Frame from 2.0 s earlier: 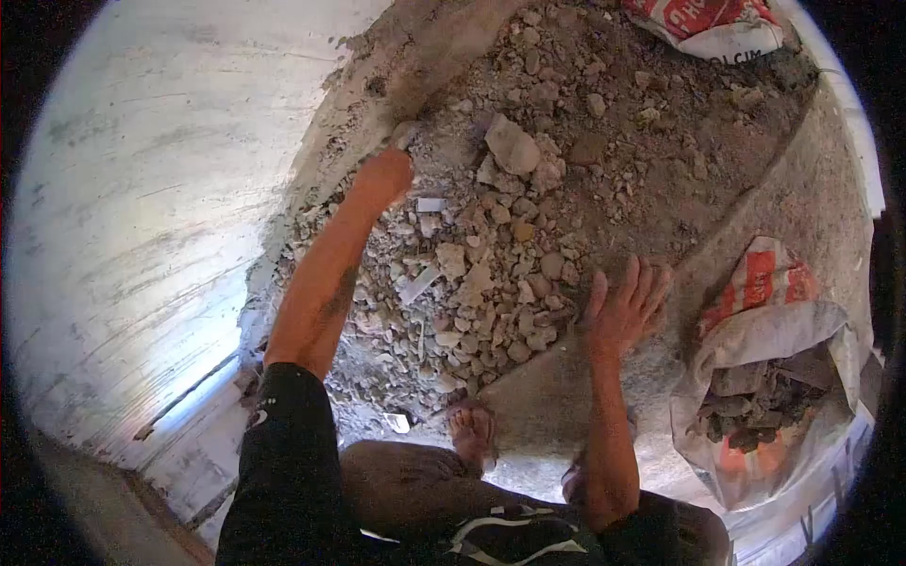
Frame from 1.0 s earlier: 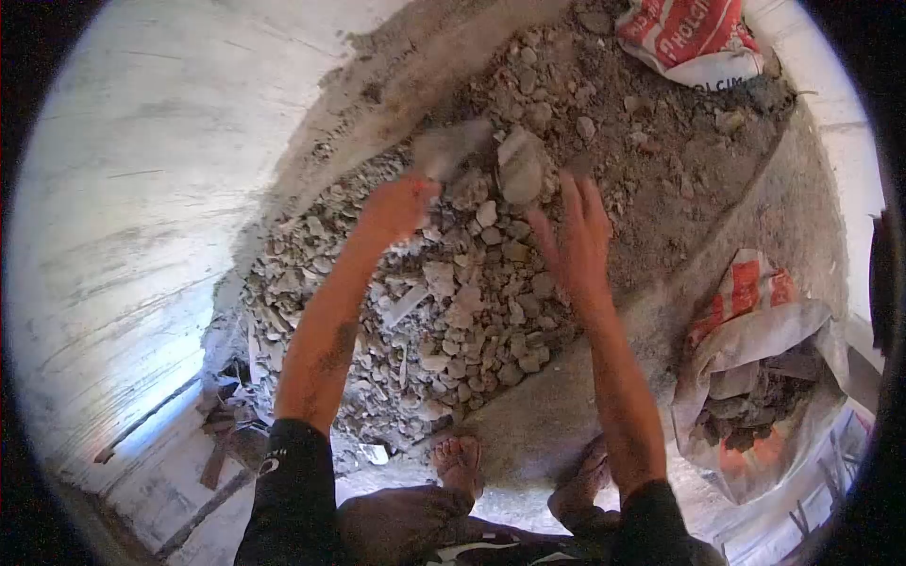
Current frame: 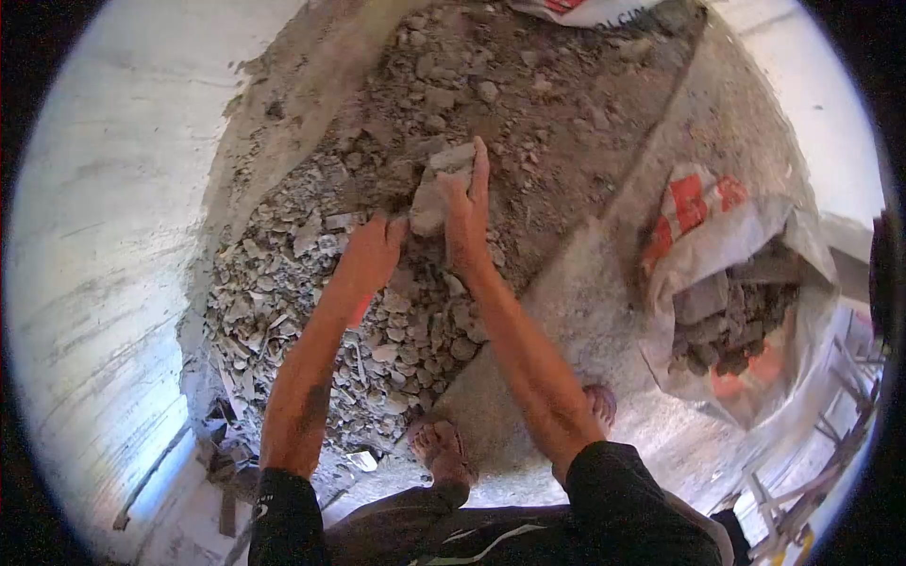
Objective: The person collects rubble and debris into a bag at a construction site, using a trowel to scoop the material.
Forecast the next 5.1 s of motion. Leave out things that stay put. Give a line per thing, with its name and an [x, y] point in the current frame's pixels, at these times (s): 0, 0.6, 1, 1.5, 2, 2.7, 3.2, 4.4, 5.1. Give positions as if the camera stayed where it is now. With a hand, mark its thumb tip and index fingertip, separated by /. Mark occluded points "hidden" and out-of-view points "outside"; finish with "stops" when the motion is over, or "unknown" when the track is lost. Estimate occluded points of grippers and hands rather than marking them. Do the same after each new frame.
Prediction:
trowel with orange handle: [392, 231] [561, 269] [657, 220] [304, 200] [322, 192] [569, 67] [413, 158] [491, 105] [460, 115]
large pale concrete chunk: [442, 188] [700, 305] [754, 341] stops
left hand: [407, 227]/[394, 226] [652, 377]/[612, 348] [711, 301]/[723, 260] [311, 219]/[296, 215] [334, 215]/[316, 216] [584, 70]/[554, 58] [425, 175]/[397, 154] [535, 95]/[500, 114] [482, 104]/[451, 92]
right hand: [443, 173]/[478, 141] [745, 363]/[773, 301] [763, 363]/[792, 352] [440, 278]/[470, 238] [556, 185]/[580, 160] [615, 135]/[654, 130] [616, 137]/[650, 133] stops

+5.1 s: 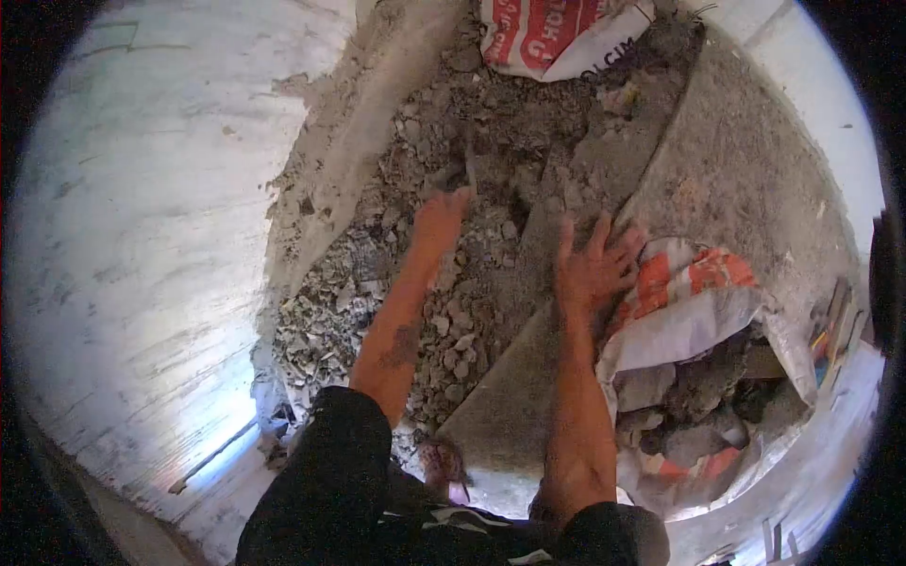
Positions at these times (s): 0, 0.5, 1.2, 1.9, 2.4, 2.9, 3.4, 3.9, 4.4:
trowel with orange handle: [462, 191] [518, 197] [498, 212] [340, 286] [361, 244] stops
pale wooden plank: hidden hidden hidden hidden [528, 218] [536, 226] [477, 212] [473, 283] [439, 319]
left hand: [464, 193]/[442, 180] [508, 211]/[483, 210] [503, 201]/[480, 205] [348, 302]/[333, 296] [560, 141]/[553, 143] [557, 147]/[550, 138] [419, 159]/[398, 156] [458, 315]/[427, 280] [398, 345]/[378, 309]
right hand: [571, 224]/[612, 217] [569, 224]/[607, 217] [569, 225]/[607, 221] [573, 229]/[607, 219] [581, 227]/[613, 215] [580, 226]/[613, 216] [579, 226]/[611, 216] [533, 339]/[545, 301] [679, 507]/[715, 485]

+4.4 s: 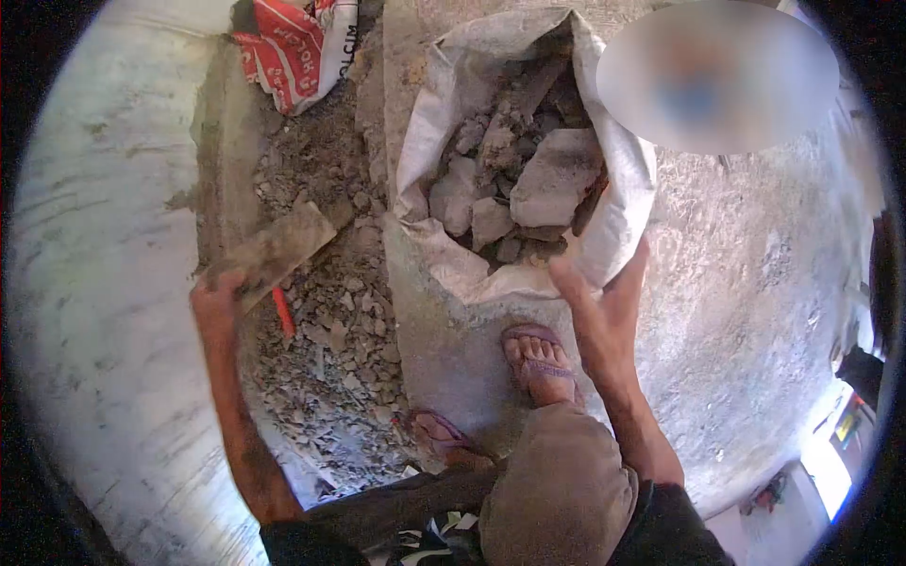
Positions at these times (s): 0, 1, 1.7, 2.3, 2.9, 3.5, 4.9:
open white and orange sack: [527, 158] [567, 130] [544, 175] [574, 128] [580, 161] [563, 148] [576, 177]
pale wooden plank: [269, 255] [535, 94] [548, 140] [548, 140] [609, 149] [603, 201] [555, 172]
dark flat board piece: [337, 219] [337, 219] hidden hidden hidden hidden [296, 169]
left hand: [237, 272]/[234, 269] [709, 158]/[672, 127] [430, 115]/[426, 119] [412, 35]/[375, 55] [529, 122]/[606, 83] [562, 252]/[559, 171] [244, 201]/[245, 171]
right hand: [575, 251]/[632, 210] [751, 164]/[714, 139] [725, 234]/[700, 211] [787, 99]/[767, 94] [766, 165]/[743, 142] [750, 170]/[734, 143] [597, 269]/[596, 290]

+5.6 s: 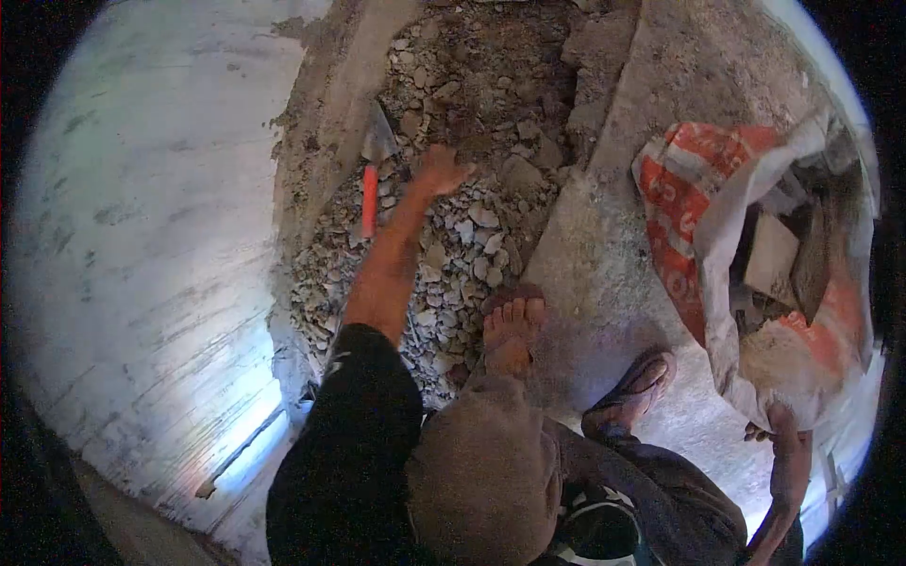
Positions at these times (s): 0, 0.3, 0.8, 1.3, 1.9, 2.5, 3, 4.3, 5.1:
trowel with orange handle: [372, 167] [372, 167] [372, 167] [372, 167] [372, 167] [361, 240] [445, 235] [414, 122] [374, 165]
left hand: [476, 178]/[463, 161] [471, 161]/[450, 145] [531, 192]/[515, 167] [528, 202]/[506, 169] [413, 156]/[385, 159] [347, 245]/[339, 245] [450, 242]/[439, 250] [407, 131]/[396, 124] [384, 179]/[378, 186]
right hand: [778, 409]/[770, 407] [793, 435]/[787, 428] unknown

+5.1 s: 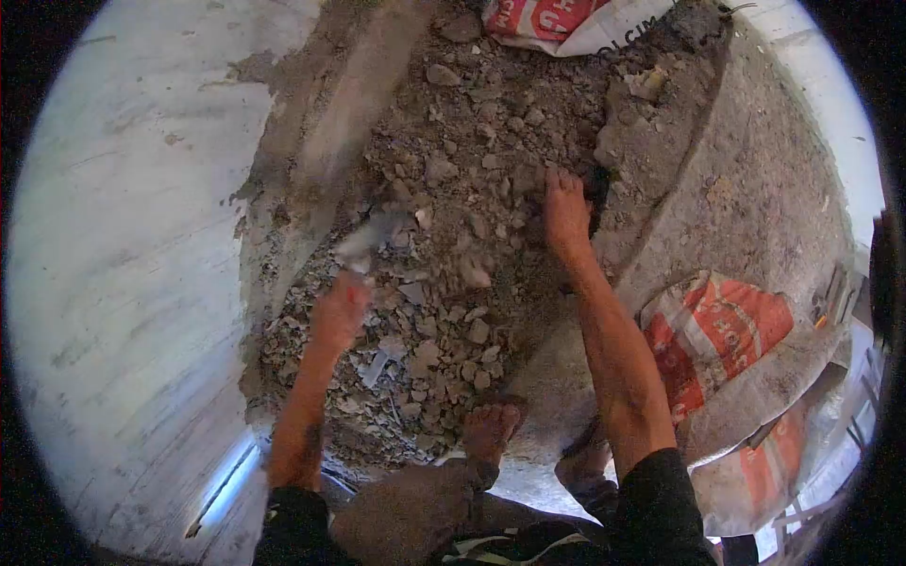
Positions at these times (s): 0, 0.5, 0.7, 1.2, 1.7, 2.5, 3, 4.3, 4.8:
trowel with orange handle: [358, 262] [369, 260] [348, 265] [370, 250] [365, 245] [350, 196] [380, 251] [383, 260] [415, 300]
dark rough concrete lump: [578, 184] [559, 173] [558, 183] [645, 361] [694, 477] stops
scoop of small rubble: hidden hidden hidden hidden hidden hidden [436, 257] [411, 238] [440, 261]
left hand: [371, 283]/[361, 280] [375, 290]/[367, 290] [366, 281]/[359, 274] [374, 266]/[372, 254] [371, 264]/[366, 256] [362, 210]/[345, 193] [377, 266]/[370, 260] [391, 287]/[387, 271] [429, 300]/[419, 299]
right hand: [557, 201]/[556, 174] [538, 174]/[550, 151] [534, 181]/[553, 149] [640, 464]/[710, 399] [769, 503]/[785, 487] [772, 514]/[773, 495] [504, 260]/[542, 222] [441, 260]/[476, 218] [436, 271]/[472, 222]

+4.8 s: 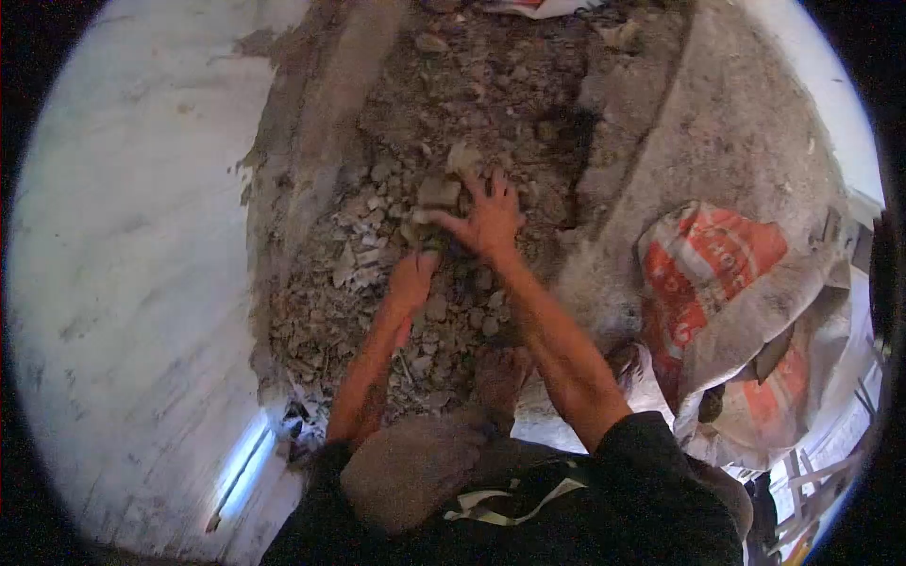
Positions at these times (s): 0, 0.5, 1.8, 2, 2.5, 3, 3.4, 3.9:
trowel with orange handle: [419, 252] [445, 265] [414, 144] [409, 113] [391, 127] [414, 137] [414, 175] [408, 167]
scoop of small rubble: [442, 191] [494, 234] hidden hidden hidden hidden hidden hidden
left hand: [433, 252]/[423, 254] [458, 259]/[448, 266] [416, 164]/[403, 166] [417, 124]/[405, 122] [402, 137]/[387, 122] [427, 149]/[408, 138] [418, 188]/[402, 175] [418, 181]/[405, 170]
right hand: [438, 218]/[469, 170] [457, 217]/[493, 181] [747, 342]/[779, 327] [788, 348]/[810, 331] [794, 378]/[804, 364] [582, 127]/[588, 117] [490, 160]/[504, 134] [454, 217]/[454, 202]

